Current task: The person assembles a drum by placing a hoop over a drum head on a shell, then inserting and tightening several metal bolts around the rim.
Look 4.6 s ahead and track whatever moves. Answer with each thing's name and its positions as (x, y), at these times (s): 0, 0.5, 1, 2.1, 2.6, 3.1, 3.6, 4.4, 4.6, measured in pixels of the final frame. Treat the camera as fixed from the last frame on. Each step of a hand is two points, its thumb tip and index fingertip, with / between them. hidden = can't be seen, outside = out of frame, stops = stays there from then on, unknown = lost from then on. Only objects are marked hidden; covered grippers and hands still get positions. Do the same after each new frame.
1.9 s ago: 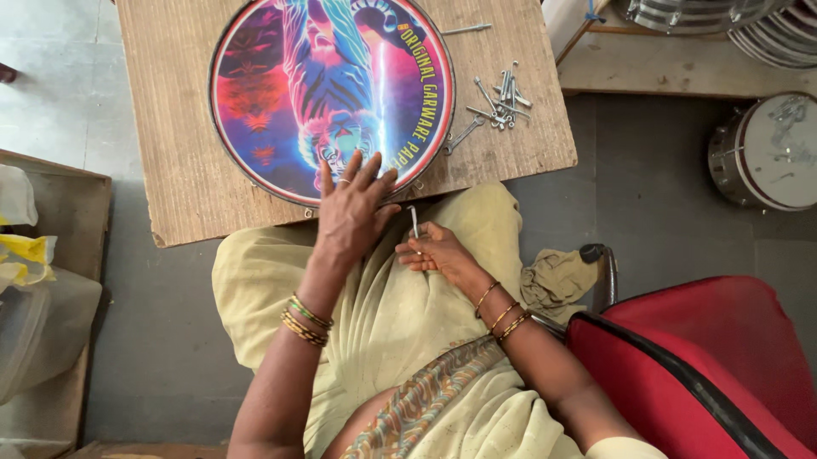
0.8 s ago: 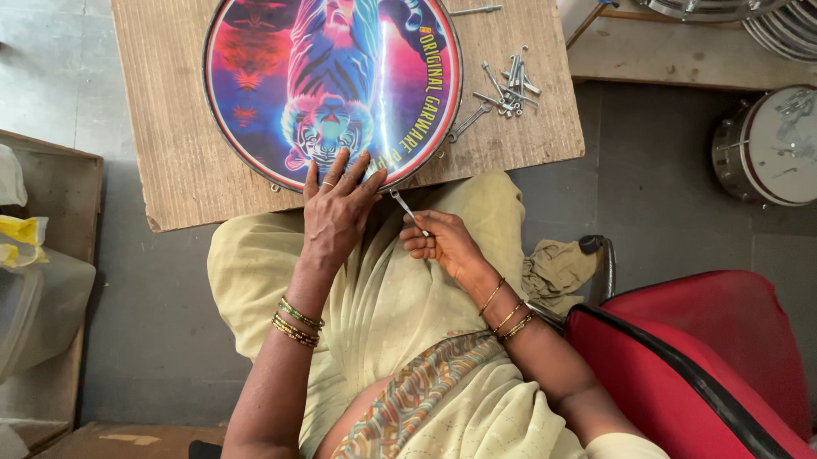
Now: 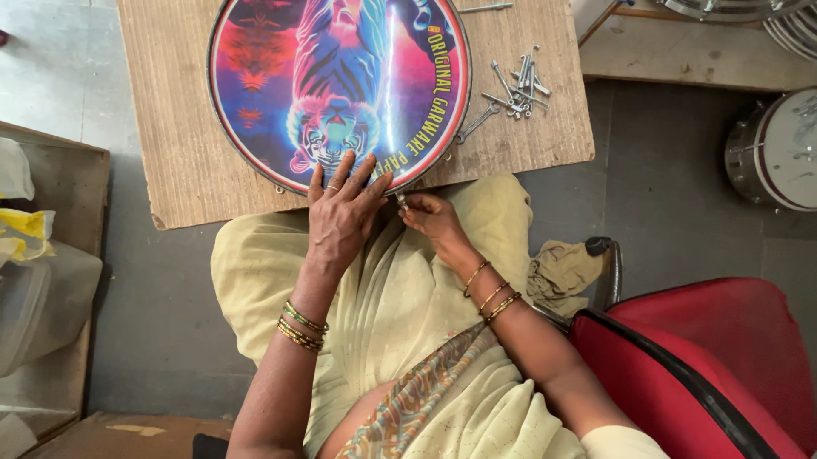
drum with tiger-print head and hoop: (340, 75) (338, 73) (333, 85) (324, 95) (324, 94) (324, 97) (322, 93) stops
left hand: (381, 199)/(390, 173) (393, 203)/(394, 180) (386, 214)/(402, 195) (384, 214)/(388, 205) (385, 207)/(378, 197) (393, 207)/(379, 198) stops
right hand: (408, 210)/(404, 202) (404, 199)/(412, 188) (401, 207)/(406, 192) (397, 209)/(399, 194) (400, 202)/(402, 195) (402, 203)/(397, 201) stops

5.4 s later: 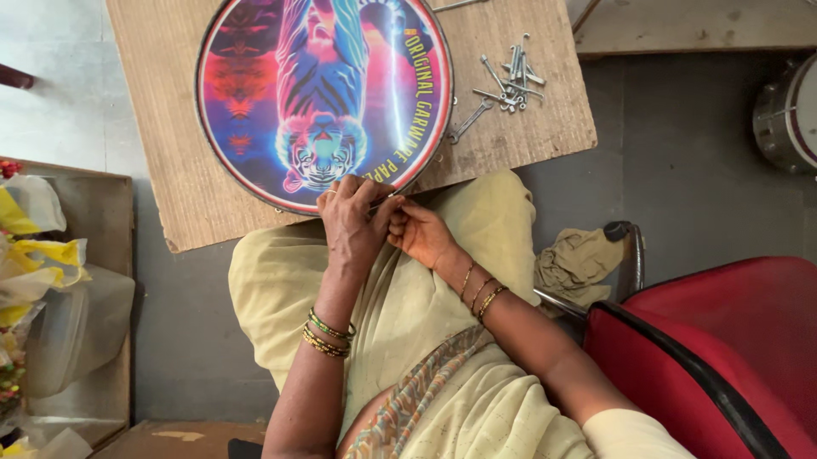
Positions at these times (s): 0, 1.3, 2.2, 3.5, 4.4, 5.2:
drum with tiger-print head and hoop: (324, 89) (310, 104) (311, 107) (311, 113) (315, 114) (323, 99)
left hand: (400, 200)/(387, 194) (387, 208)/(375, 202) (387, 209)/(375, 202) (388, 210)/(374, 203) (391, 213)/(380, 209) (398, 204)/(386, 200)

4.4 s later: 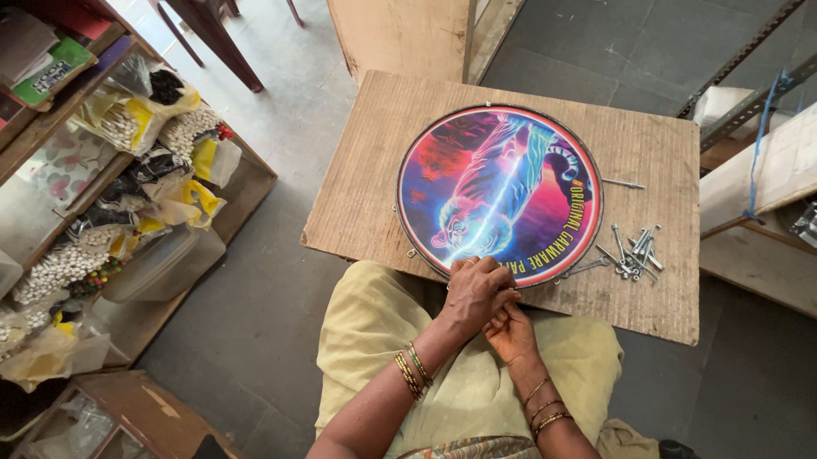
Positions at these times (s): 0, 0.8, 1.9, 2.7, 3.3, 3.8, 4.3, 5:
drum with tiger-print head and hoop: (499, 196) (512, 190) (527, 182) (531, 179) (524, 177) (519, 178) (523, 178) (536, 180)
metal tension bolt: hidden hidden (642, 255) (646, 249) (595, 282) (572, 272) (562, 275) (580, 280)
left hand: (517, 297)/(509, 288) (527, 292)/(519, 284) (533, 286)/(537, 240) (542, 283)/(543, 240) (538, 282)/(541, 238) (534, 284)/(539, 240) (536, 284)/(541, 239) (584, 272)/(583, 265)
right hand: (509, 298)/(507, 304) (509, 295)/(506, 301) (621, 274)/(621, 271) (652, 256)/(655, 254) (617, 277)/(624, 276) (575, 267)/(586, 265) (605, 277)/(611, 266) (579, 285)/(579, 278)

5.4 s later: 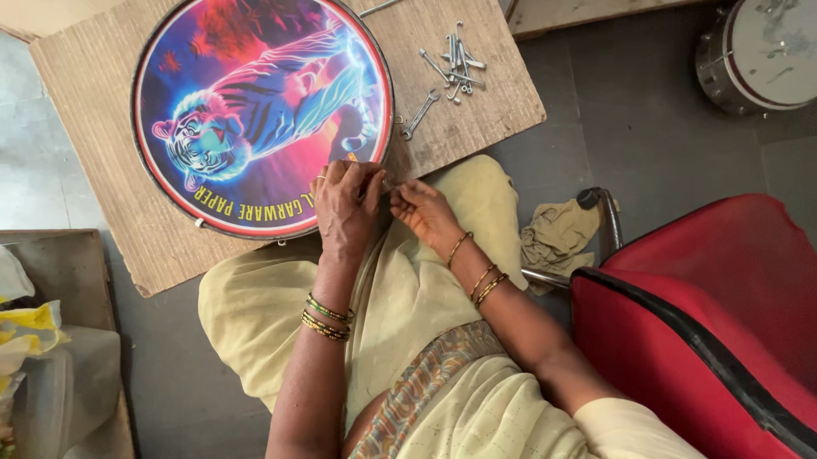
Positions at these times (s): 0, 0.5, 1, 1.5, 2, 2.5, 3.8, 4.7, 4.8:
drum with tiger-print head and hoop: (262, 115) (266, 114) (267, 109) (253, 124) (249, 128) (252, 131) (254, 133) stops
left hand: (382, 174)/(377, 169) (385, 176)/(379, 172) (383, 177)/(378, 173) (374, 180)/(367, 175) (369, 183)/(362, 182) (371, 186)/(365, 183) (371, 187)/(365, 184) (370, 188)/(359, 186) (367, 188)/(355, 186)
right hand: (405, 187)/(402, 184) (397, 183)/(391, 182) (392, 175)/(389, 187) (396, 170)/(394, 187) (393, 173)/(378, 172) (398, 173)/(388, 178) (395, 173)/(396, 195) (390, 170)/(393, 194) (394, 170)/(388, 186)

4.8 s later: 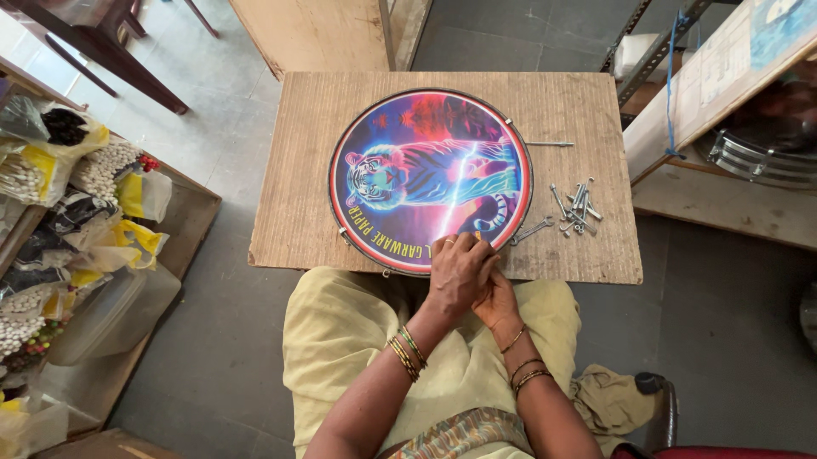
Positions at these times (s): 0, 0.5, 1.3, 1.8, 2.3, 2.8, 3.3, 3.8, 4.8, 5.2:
right hand: (498, 261)/(489, 271) (493, 265)/(491, 277) (495, 264)/(485, 264) (492, 262)/(485, 269) (494, 262)/(487, 272) (494, 261)/(485, 269) (490, 258)/(482, 268) (479, 266)/(495, 252) (497, 263)/(517, 255) (509, 258)/(523, 253)

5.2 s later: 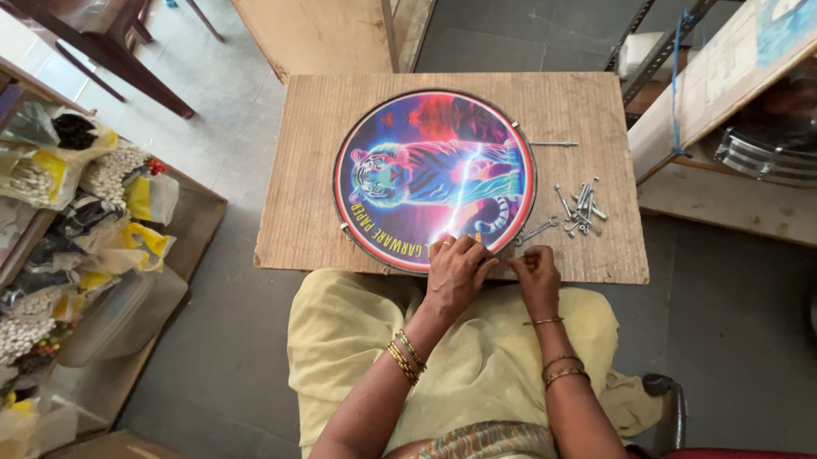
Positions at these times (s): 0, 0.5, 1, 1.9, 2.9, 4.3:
right hand: (512, 260)/(526, 254) (490, 259)/(486, 271) (498, 274)/(488, 268) (489, 263)/(489, 275) (492, 265)/(490, 277) (486, 268)/(479, 280)

